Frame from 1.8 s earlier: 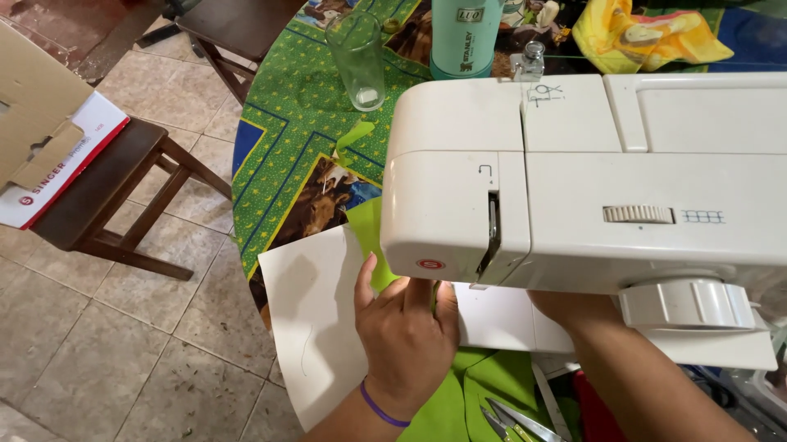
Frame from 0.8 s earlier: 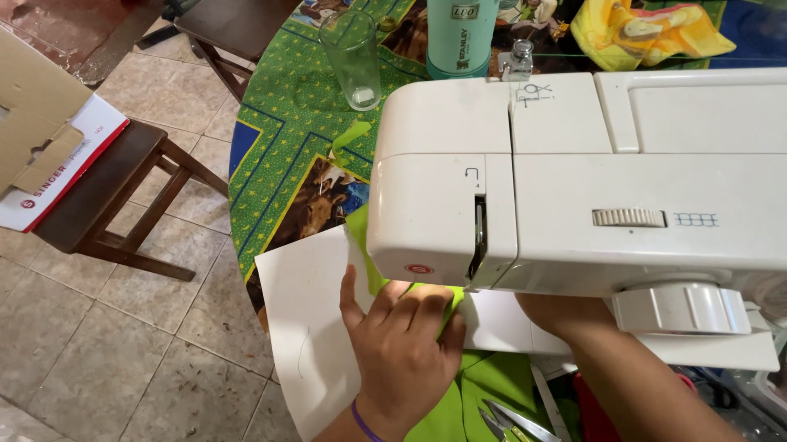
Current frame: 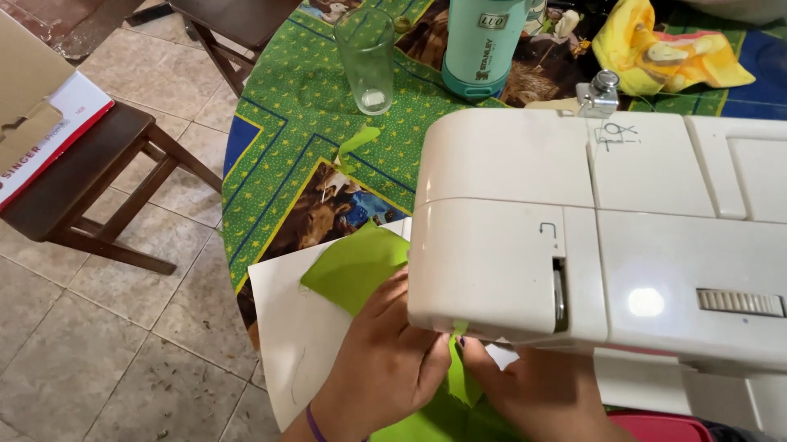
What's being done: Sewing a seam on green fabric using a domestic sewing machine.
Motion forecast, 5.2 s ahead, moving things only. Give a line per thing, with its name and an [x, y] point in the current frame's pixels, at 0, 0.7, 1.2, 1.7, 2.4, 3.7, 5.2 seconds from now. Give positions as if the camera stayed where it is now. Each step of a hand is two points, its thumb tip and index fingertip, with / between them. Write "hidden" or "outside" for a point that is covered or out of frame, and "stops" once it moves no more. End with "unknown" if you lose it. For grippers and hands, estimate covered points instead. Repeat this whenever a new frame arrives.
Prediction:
small lime green fabric piece: [369, 273] [360, 270] [357, 274] [356, 280] [358, 285] [360, 287] [380, 253]
left hand: [443, 332]/[448, 318] [449, 335]/[449, 344] [452, 335]/[444, 350] [456, 342]/[446, 348] [459, 338]/[450, 349] [458, 335]/[435, 339] [444, 347]/[445, 342]

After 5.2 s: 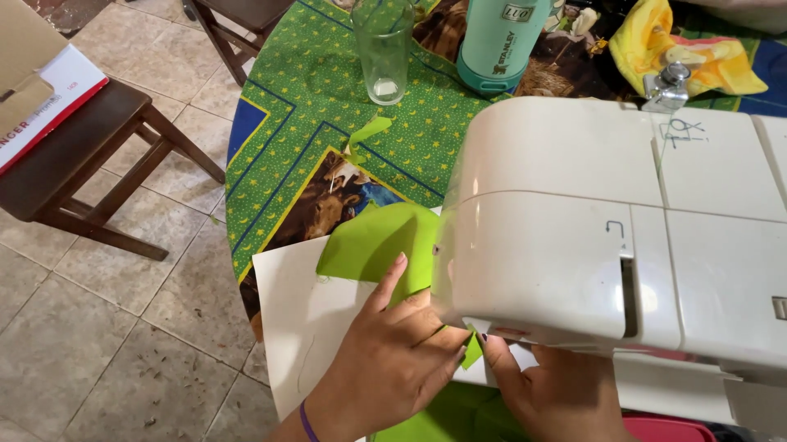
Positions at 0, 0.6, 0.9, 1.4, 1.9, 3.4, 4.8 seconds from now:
small lime green fabric piece: [393, 248] [398, 242] [402, 238] [403, 235] [405, 232] [402, 231] [397, 230]
left hand: [461, 347]/[462, 342] [460, 351]/[450, 339] [460, 356]/[442, 336] [468, 381]/[449, 338] [461, 377]/[442, 333] [452, 392]/[451, 322] [432, 391]/[437, 312]
right hand: [493, 340]/[498, 329] [493, 341]/[500, 336] [489, 342]/[493, 329] [488, 341]/[491, 318] [486, 332]/[497, 285] [494, 308]/[519, 266] unknown

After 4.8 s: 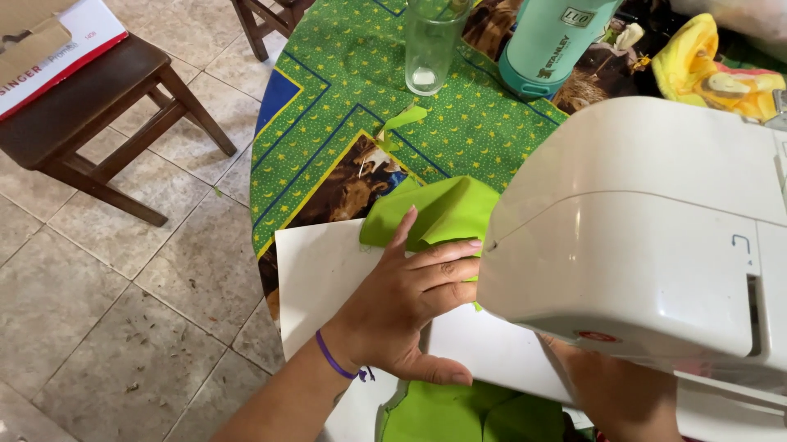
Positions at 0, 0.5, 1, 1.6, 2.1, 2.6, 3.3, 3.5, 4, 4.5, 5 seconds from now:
small lime green fabric piece: [443, 217] [442, 213] [444, 208] [447, 210] [434, 244] [402, 282] [395, 312] [400, 314] [406, 313] [407, 313] [405, 307]
left hand: [470, 382]/[473, 304] [467, 365]/[470, 294] [468, 350]/[468, 285] [478, 347]/[460, 284] [487, 353]/[482, 310] [514, 342]/[491, 317] [515, 308]/[492, 337] [523, 314]/[503, 332] [526, 316]/[514, 332] [542, 323]/[513, 335] [533, 363]/[510, 322]

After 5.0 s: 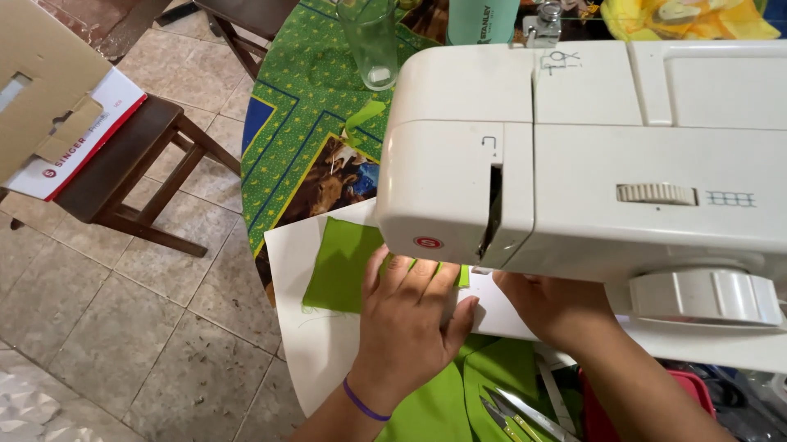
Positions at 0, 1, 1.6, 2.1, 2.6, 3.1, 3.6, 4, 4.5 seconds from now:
left hand: [472, 299]/[452, 268] [471, 299]/[451, 275] [471, 302]/[450, 273] [472, 300]/[443, 280] [473, 302]/[440, 282] [469, 303]/[442, 281] [470, 305]/[445, 266] [470, 305]/[444, 272] [469, 306]/[445, 266]
right hand: [507, 268]/[514, 275] [514, 271]/[513, 272] [512, 272]/[504, 255] [512, 276]/[507, 259] [517, 275]/[509, 258] [486, 281]/[486, 258] [487, 281]/[477, 264] [489, 280]/[475, 263] [477, 270]/[489, 252]

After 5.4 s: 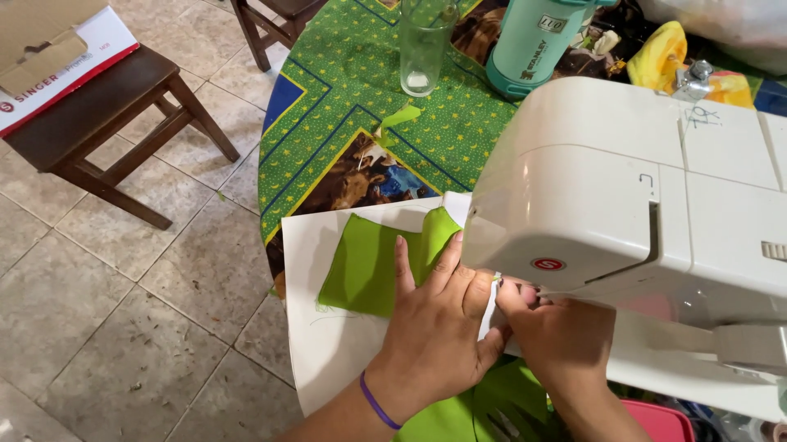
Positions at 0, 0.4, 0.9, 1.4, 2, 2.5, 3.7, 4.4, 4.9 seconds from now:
small lime green fabric piece: [386, 263] [386, 263] [384, 263] [384, 264] [384, 265] [382, 266] [385, 266] [403, 260] [441, 284]
left hand: [502, 331]/[491, 283] [507, 330]/[489, 285] [501, 331]/[488, 283] [501, 331]/[488, 285] [500, 333]/[489, 281] [509, 331]/[484, 281] [516, 329]/[481, 291] [417, 329]/[442, 262] [430, 345]/[445, 319]
right hand: [520, 289]/[534, 311] [507, 290]/[531, 318] [510, 288]/[534, 312] [508, 286]/[526, 314] [511, 286]/[524, 312] [529, 285]/[536, 305] [542, 275]/[547, 272] [536, 273]/[537, 271] [537, 280]/[538, 278]

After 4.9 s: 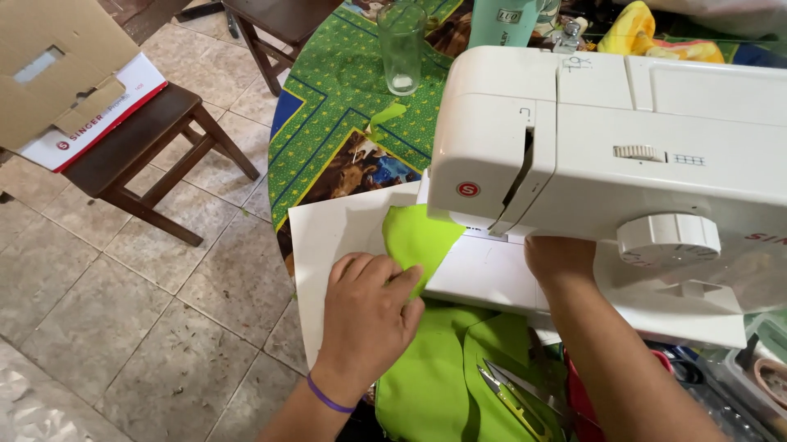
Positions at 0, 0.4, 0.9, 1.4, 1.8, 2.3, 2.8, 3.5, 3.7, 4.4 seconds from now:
small lime green fabric piece: [416, 243] [425, 242] [418, 324] [439, 334] [439, 341] [445, 339] [455, 337] [452, 313] [448, 307] [438, 315]
left hand: [410, 296]/[421, 272] [440, 301]/[452, 280] [457, 238]/[449, 255] [465, 234]/[457, 254] [470, 243]/[455, 250] [464, 227]/[453, 253] [465, 228]/[455, 252] [451, 257]/[451, 240] [445, 244]/[456, 254] [451, 265]/[457, 236]
right hand: [528, 254]/[529, 252] [531, 259]/[529, 257] [535, 269]/[533, 267] [545, 281]/[542, 280] [544, 287]/[541, 285] [541, 282]/[537, 281] [537, 234]/[530, 234] [466, 268]/[497, 265] [466, 271]/[488, 275] [466, 272]/[464, 247]

